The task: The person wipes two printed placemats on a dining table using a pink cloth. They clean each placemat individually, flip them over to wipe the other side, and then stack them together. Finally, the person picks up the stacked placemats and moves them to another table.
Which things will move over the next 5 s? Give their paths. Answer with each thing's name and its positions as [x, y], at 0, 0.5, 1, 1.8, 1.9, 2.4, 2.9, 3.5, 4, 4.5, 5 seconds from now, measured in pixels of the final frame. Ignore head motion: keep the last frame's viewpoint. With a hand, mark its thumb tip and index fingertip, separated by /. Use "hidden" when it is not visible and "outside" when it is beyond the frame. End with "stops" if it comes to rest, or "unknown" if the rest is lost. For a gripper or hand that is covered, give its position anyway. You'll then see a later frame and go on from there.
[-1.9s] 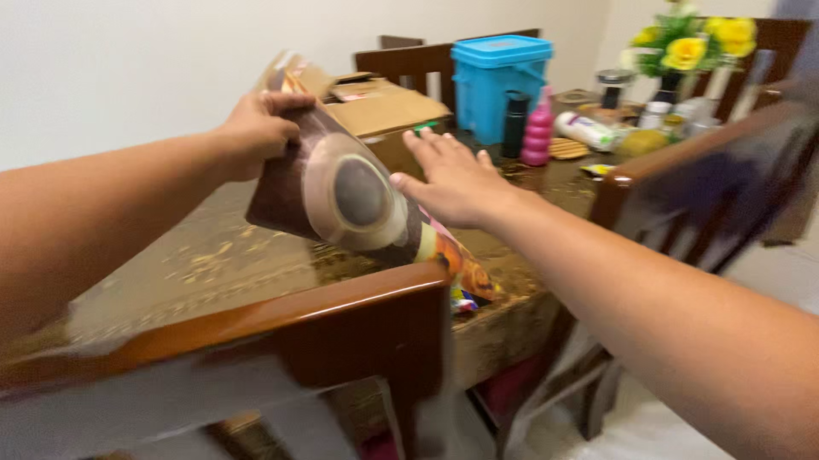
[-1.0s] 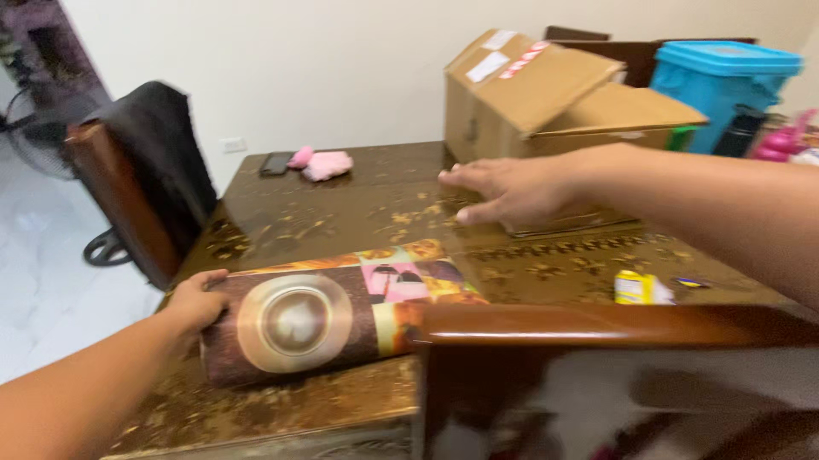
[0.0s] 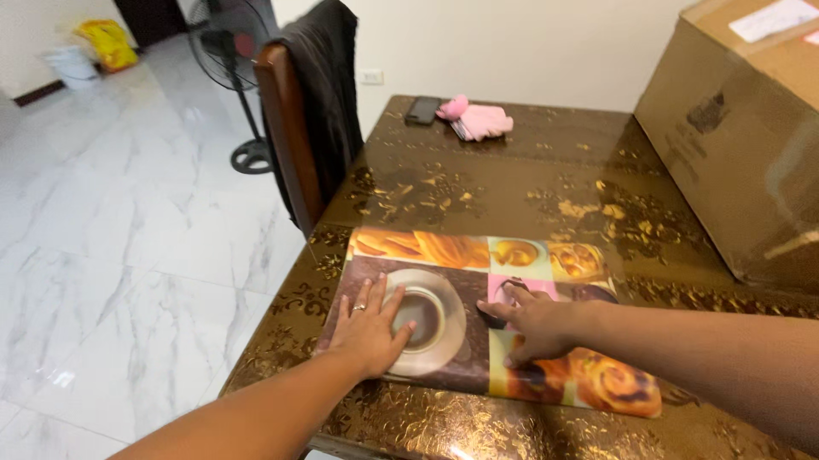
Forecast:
coffee and pastry print placemat: [486, 313] [492, 301] [502, 291] [515, 289] stops
pink bunny cloth: [477, 120] [477, 120] [477, 120] [477, 120] [477, 120] [504, 116] [550, 250] [487, 275] [488, 279] [496, 280] [533, 240]
left hand: [411, 325]/[400, 283] [410, 306]/[401, 259] [426, 280]/[419, 232] [443, 250]/[430, 207] [442, 248]/[429, 205] [443, 248]/[432, 208] [448, 269]/[435, 224] [408, 281]/[374, 230] [403, 248]/[377, 236] [386, 266]/[380, 230] [388, 270]/[379, 233]
right hand: [512, 370]/[480, 304] [498, 345]/[476, 280] [458, 279]/[485, 248] [495, 169]/[494, 154] [498, 161]/[493, 146] [534, 138]/[528, 126] [533, 214]/[537, 187] [436, 300]/[447, 259] [440, 297]/[450, 262] [449, 290]/[456, 256] [475, 244]/[480, 224]

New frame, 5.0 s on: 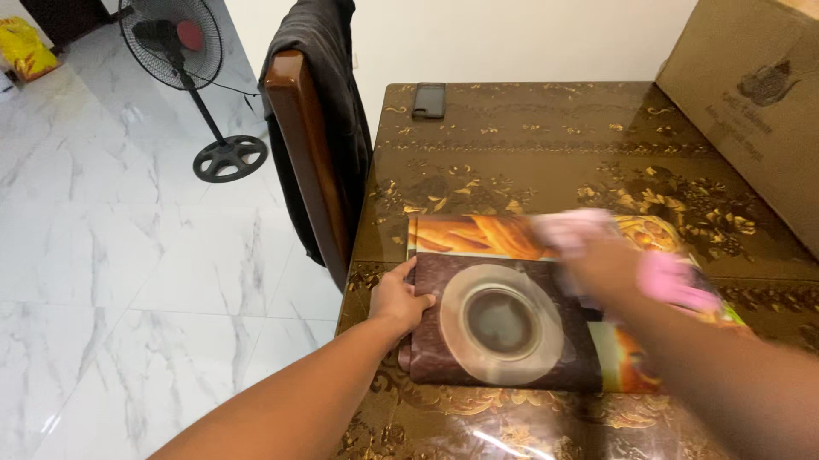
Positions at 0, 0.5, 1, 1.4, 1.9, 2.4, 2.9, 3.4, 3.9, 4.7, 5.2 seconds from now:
pink bunny cloth: [614, 256] [489, 255] [548, 274] [548, 328] [674, 350] [499, 363] [726, 354] [508, 292] [616, 249] [597, 311] [626, 372]
left hand: [432, 301]/[412, 258] [433, 304]/[413, 262] [435, 305]/[414, 262] [433, 300]/[414, 276] [430, 296]/[416, 279] [434, 291]/[428, 285] [432, 304]/[419, 278] [434, 302]/[423, 273] [428, 304]/[417, 279] stops
right hand: [528, 259]/[528, 234] [449, 259]/[448, 229] [488, 273]/[495, 241] [486, 347]/[477, 292] [595, 318]/[614, 284] [433, 384]/[435, 329] [672, 341]/[689, 307] [461, 309]/[452, 272] [564, 244]/[571, 210] [539, 306]/[539, 272] [558, 377]/[552, 317]

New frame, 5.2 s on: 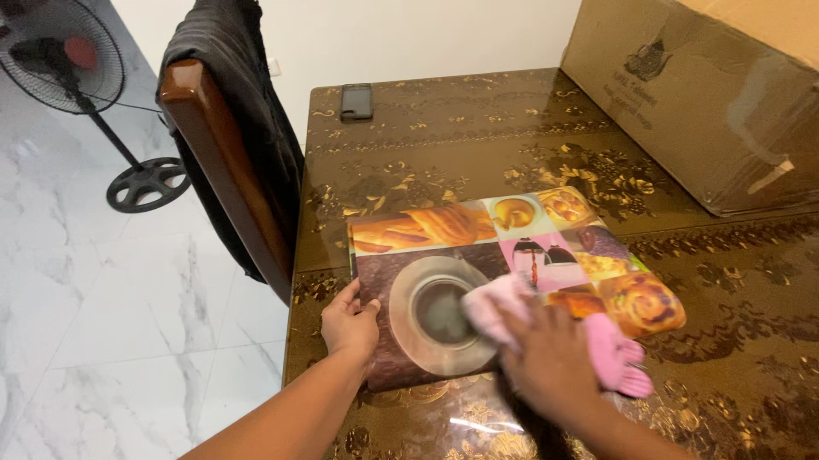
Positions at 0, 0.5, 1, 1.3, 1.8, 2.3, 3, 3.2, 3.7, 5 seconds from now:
coffee and pastry print placemat: [505, 275] [518, 253] [485, 156] [472, 152] [462, 137] stops
coffee and pastry print placemat: hidden hidden [494, 277] [494, 277] [494, 277] [497, 268] [522, 280] [509, 276] [520, 269] [520, 269]
pink bunny cloth: [557, 330] [683, 302] [661, 318] [662, 314] [656, 307] [656, 311] [593, 287] [556, 287] [571, 283] [517, 228]
left hand: [376, 304]/[358, 280] [379, 269]/[359, 247] [378, 163]/[362, 147] [361, 153]/[348, 135] [365, 142]/[343, 136] [353, 207]/[346, 231] [384, 241]/[362, 227] [388, 243]/[356, 227] [430, 304]/[401, 259] [428, 317]/[382, 266]
right hand: [503, 347]/[490, 292] [638, 286]/[660, 258] [609, 304]/[618, 264] [605, 303]/[612, 263] [602, 301]/[610, 264] [604, 306]/[613, 267] [538, 289]/[534, 249] [501, 298]/[491, 254] [515, 286]/[512, 246] [469, 235]/[465, 202]

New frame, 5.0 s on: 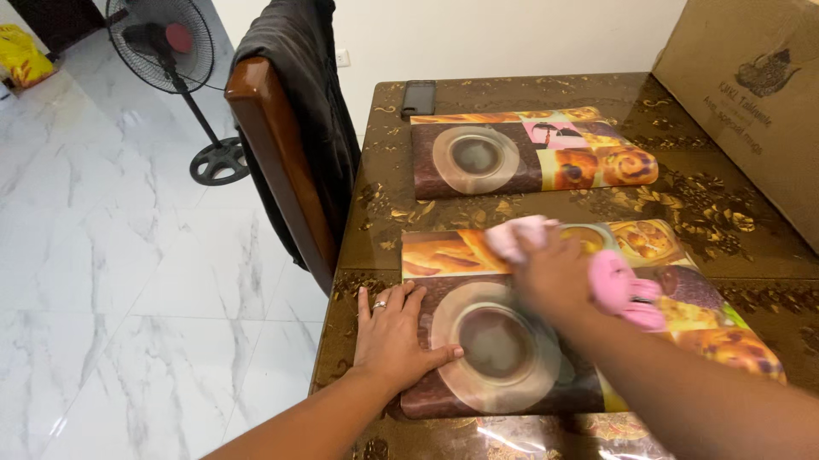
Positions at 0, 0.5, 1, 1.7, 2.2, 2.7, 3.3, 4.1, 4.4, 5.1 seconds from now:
pink bunny cloth: [573, 266] [579, 307] [522, 353] [690, 402] [625, 387] [702, 353] [559, 268] [694, 276] [696, 276] [497, 263]
left hand: [460, 355]/[418, 288] [442, 361]/[417, 298] [428, 393]/[415, 333] [423, 394]/[412, 333] [426, 395]/[413, 334] [424, 397]/[410, 334] [426, 398]/[412, 336] [441, 301]/[404, 279] [432, 287]/[405, 272] [417, 289]/[407, 262]
right hand: [517, 265]/[517, 228] [522, 314]/[510, 274] [463, 374]/[449, 320] [621, 379]/[638, 331] [566, 387]/[561, 345] [628, 330]/[643, 293] [509, 275]/[502, 238] [637, 268]/[639, 233] [638, 270]/[637, 235] [457, 272]/[446, 235]

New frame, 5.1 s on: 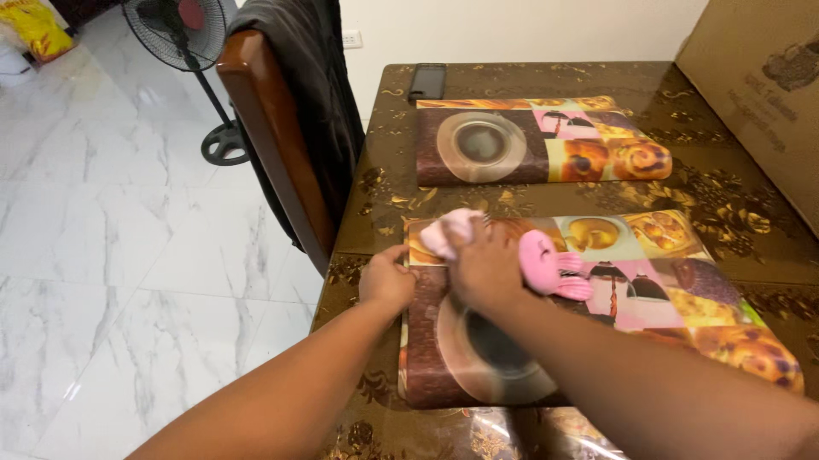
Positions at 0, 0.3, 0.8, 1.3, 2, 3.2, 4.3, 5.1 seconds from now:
coffee and pastry print placemat: [582, 303] [572, 302] [573, 310] [573, 314] [595, 266] [554, 161] [532, 122] [536, 140]
pink bunny cloth: [499, 253] [477, 283] [485, 376] [695, 413] outside [776, 359] stops
left hand: [416, 275]/[408, 248] [389, 254]/[406, 253] [411, 275]/[400, 263] [415, 277]/[406, 256] [421, 224]/[417, 211] [429, 164]/[406, 147] [427, 162]/[407, 150] [418, 246]/[402, 230]
right hand: [457, 260]/[447, 222] [436, 305]/[413, 264] [440, 416]/[411, 373] [632, 388]/[627, 331] [774, 312]/outside [692, 201]/[694, 201] [647, 168]/[657, 171] [692, 280]/[706, 284]

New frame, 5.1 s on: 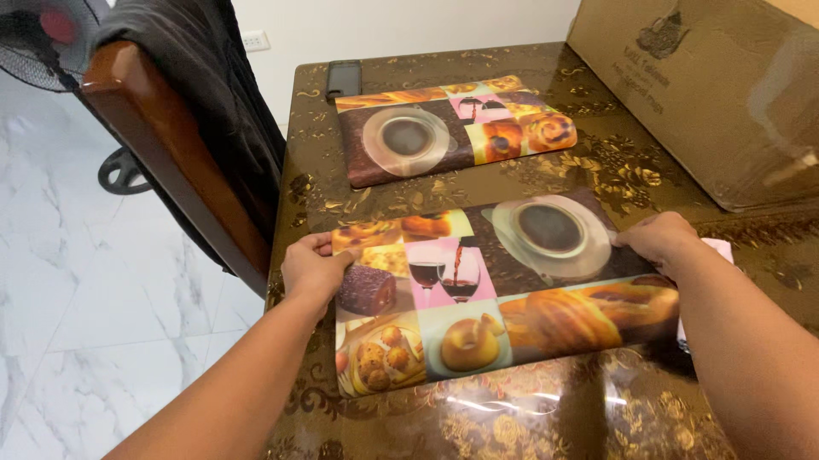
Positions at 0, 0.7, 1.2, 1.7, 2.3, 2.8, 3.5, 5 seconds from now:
coffee and pastry print placemat: [493, 279] [505, 292] [503, 301] [506, 307] stops
pink bunny cloth: [706, 294] [741, 341] [757, 333] [493, 310] [647, 299] [447, 266] [543, 239] [660, 362]
left hand: [356, 252]/[337, 239] [385, 300]/[337, 276] [381, 318]/[343, 283] [385, 329]/[360, 274] [385, 329]/[357, 280] [387, 330]/[359, 279] [384, 327]/[354, 280] [369, 388]/[360, 360]
right hand: [614, 240]/[626, 242] [672, 292]/[688, 262] [726, 288]/[761, 266] [419, 327]/[422, 275] [567, 278]/[577, 245] [389, 293]/[382, 257] [479, 222]/[483, 198] [579, 339]/[588, 292]

